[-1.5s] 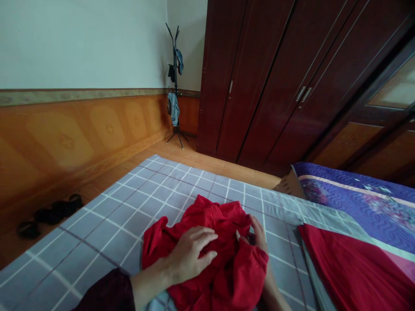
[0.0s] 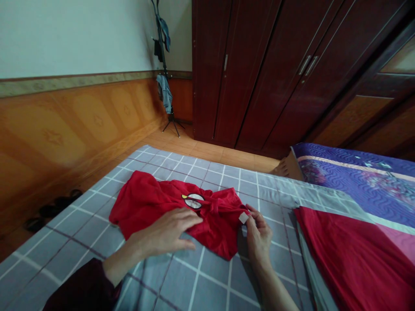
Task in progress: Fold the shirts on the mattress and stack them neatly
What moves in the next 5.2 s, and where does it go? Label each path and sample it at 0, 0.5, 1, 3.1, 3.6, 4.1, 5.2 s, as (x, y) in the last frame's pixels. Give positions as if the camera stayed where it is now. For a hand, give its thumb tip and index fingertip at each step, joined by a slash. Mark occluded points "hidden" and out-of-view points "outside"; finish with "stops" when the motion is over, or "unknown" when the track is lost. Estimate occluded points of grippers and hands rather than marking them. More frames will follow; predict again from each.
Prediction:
red T-shirt with cartoon eyes: (182, 210) (184, 239) (145, 262) hidden hidden hidden (200, 235)
left hand: (191, 230)/(200, 212) (160, 304)/(164, 305) (56, 264)/(62, 258) unknown
right hand: (246, 213)/(243, 215) (241, 218)/(239, 217) (221, 232)/(218, 215) outside/(206, 291) unknown

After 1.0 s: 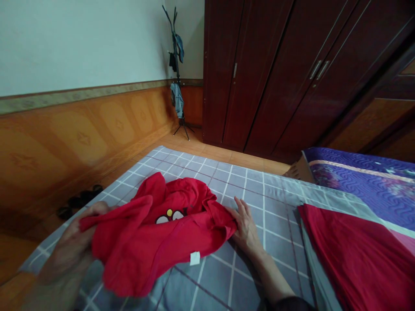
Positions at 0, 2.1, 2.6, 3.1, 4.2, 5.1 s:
red T-shirt with cartoon eyes: (165, 233) (114, 259) (246, 256) hidden (209, 220) (209, 221)
right hand: (228, 221)/(225, 207) (216, 302)/(215, 239) outside unknown

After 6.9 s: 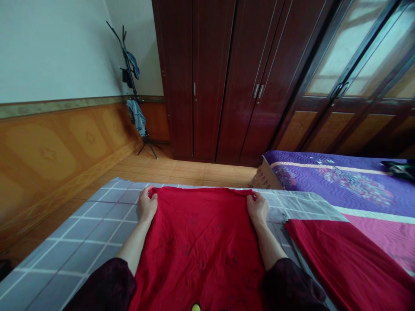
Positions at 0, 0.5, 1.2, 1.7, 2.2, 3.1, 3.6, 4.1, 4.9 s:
red T-shirt with cartoon eyes: (201, 256) (200, 257) (202, 255) (200, 255) (202, 255) (202, 255) (201, 256) (199, 300) outside
left hand: (156, 193)/(155, 186) (155, 190)/(155, 190) (151, 192)/(149, 191) (157, 186)/(156, 188) (161, 195)/(165, 188) (150, 195)/(151, 198) (162, 194)/(160, 187) (150, 227)/(150, 213) outside
right hand: (250, 195)/(250, 192) (253, 192)/(250, 190) (260, 193)/(260, 198) (257, 187)/(257, 188) (262, 187)/(263, 188) (272, 195)/(271, 196) (251, 195)/(251, 192) (243, 217)/(246, 208) outside

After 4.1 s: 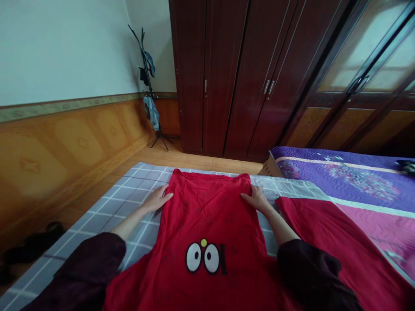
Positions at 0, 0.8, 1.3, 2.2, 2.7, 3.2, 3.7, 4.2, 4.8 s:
red T-shirt with cartoon eyes: (206, 242) (202, 256) (201, 266) (209, 224) (211, 222) stops
left hand: (172, 194)/(171, 186) (91, 296)/(116, 289) (128, 280)/(143, 254) (176, 176)/(173, 172) (176, 175)/(177, 174) (173, 173)/(175, 171) (173, 177)/(180, 173) (177, 175)/(176, 178) (180, 169)/(180, 169)
right hand: (242, 193)/(245, 187) outside outside (246, 185)/(251, 181) (250, 186)/(249, 184) (255, 184)/(254, 183) (251, 186)/(247, 181) (255, 184)/(251, 182) (253, 180)/(252, 177)

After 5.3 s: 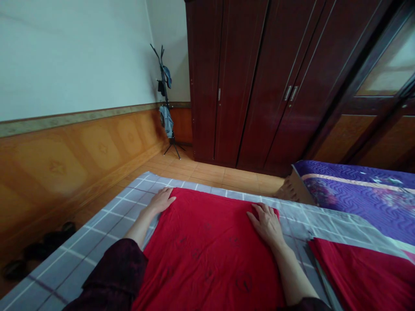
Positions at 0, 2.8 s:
red T-shirt with cartoon eyes: (211, 257) outside
left hand: (174, 196)/(175, 191) outside/(140, 279)
right hand: (250, 212)/(251, 205) outside

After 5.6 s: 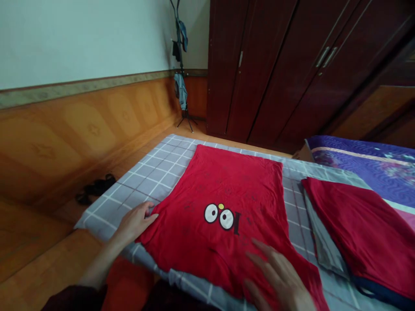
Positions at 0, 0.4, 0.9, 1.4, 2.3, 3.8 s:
red T-shirt with cartoon eyes: (227, 212) (225, 213) (226, 210) (235, 208) stops
left hand: (156, 213)/(155, 211) (149, 205)/(147, 206) (150, 211)/(147, 214) (179, 213)/(183, 202) (180, 197)/(177, 198) (179, 201)/(171, 204)
right hand: (233, 281)/(226, 254) (164, 274)/(164, 238) (165, 275)/(163, 237) (190, 211)/(188, 203) (198, 217)/(193, 201) (198, 220)/(189, 215)

